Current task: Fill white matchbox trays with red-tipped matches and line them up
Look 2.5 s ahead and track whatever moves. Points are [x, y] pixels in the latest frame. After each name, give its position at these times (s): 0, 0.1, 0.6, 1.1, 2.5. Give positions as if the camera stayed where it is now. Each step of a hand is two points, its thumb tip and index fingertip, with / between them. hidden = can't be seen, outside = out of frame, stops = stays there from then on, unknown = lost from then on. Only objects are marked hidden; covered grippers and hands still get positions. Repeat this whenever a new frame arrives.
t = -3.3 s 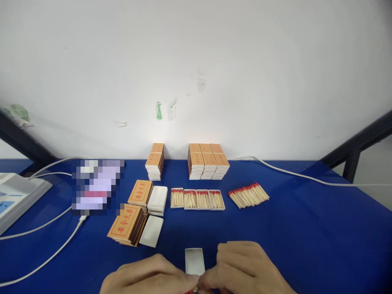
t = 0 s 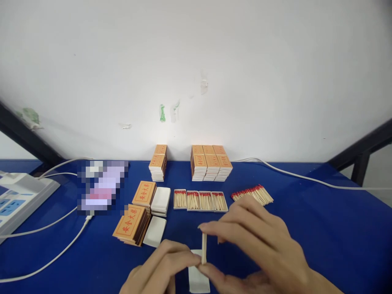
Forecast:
small bunch of red-tipped matches: [204, 247] [208, 237] [206, 247] [232, 204] [235, 218]
right hand: [203, 251]/[204, 232] [207, 243]/[211, 223] [207, 259]/[204, 233] [230, 210]/[230, 197] [236, 217]/[232, 203]

